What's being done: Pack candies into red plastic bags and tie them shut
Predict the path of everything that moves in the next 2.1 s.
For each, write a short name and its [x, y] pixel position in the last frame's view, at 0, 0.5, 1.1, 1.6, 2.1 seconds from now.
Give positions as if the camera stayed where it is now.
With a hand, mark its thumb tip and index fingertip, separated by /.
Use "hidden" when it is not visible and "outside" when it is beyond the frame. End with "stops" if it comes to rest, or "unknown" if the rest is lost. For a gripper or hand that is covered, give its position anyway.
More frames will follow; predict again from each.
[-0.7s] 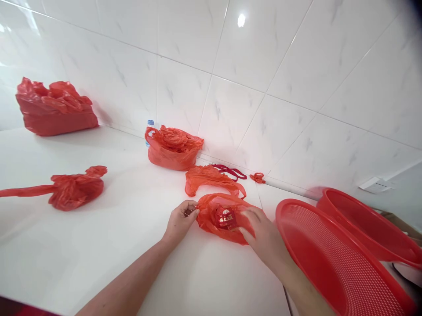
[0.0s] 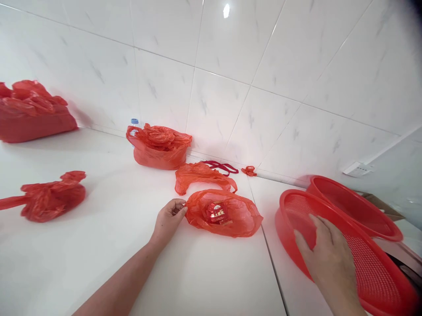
open red plastic bag with candies: [223, 213] [221, 212] [222, 215] [239, 203] [238, 208]
left hand: [186, 208]/[186, 204] [189, 207]/[185, 204] [198, 215]/[186, 196] [213, 175]/[215, 161] [195, 169]/[193, 171]
right hand: [297, 232]/[310, 217] [302, 271]/[298, 258] [250, 225]/[257, 209] [280, 207]/[271, 207] [294, 181]/[282, 181]

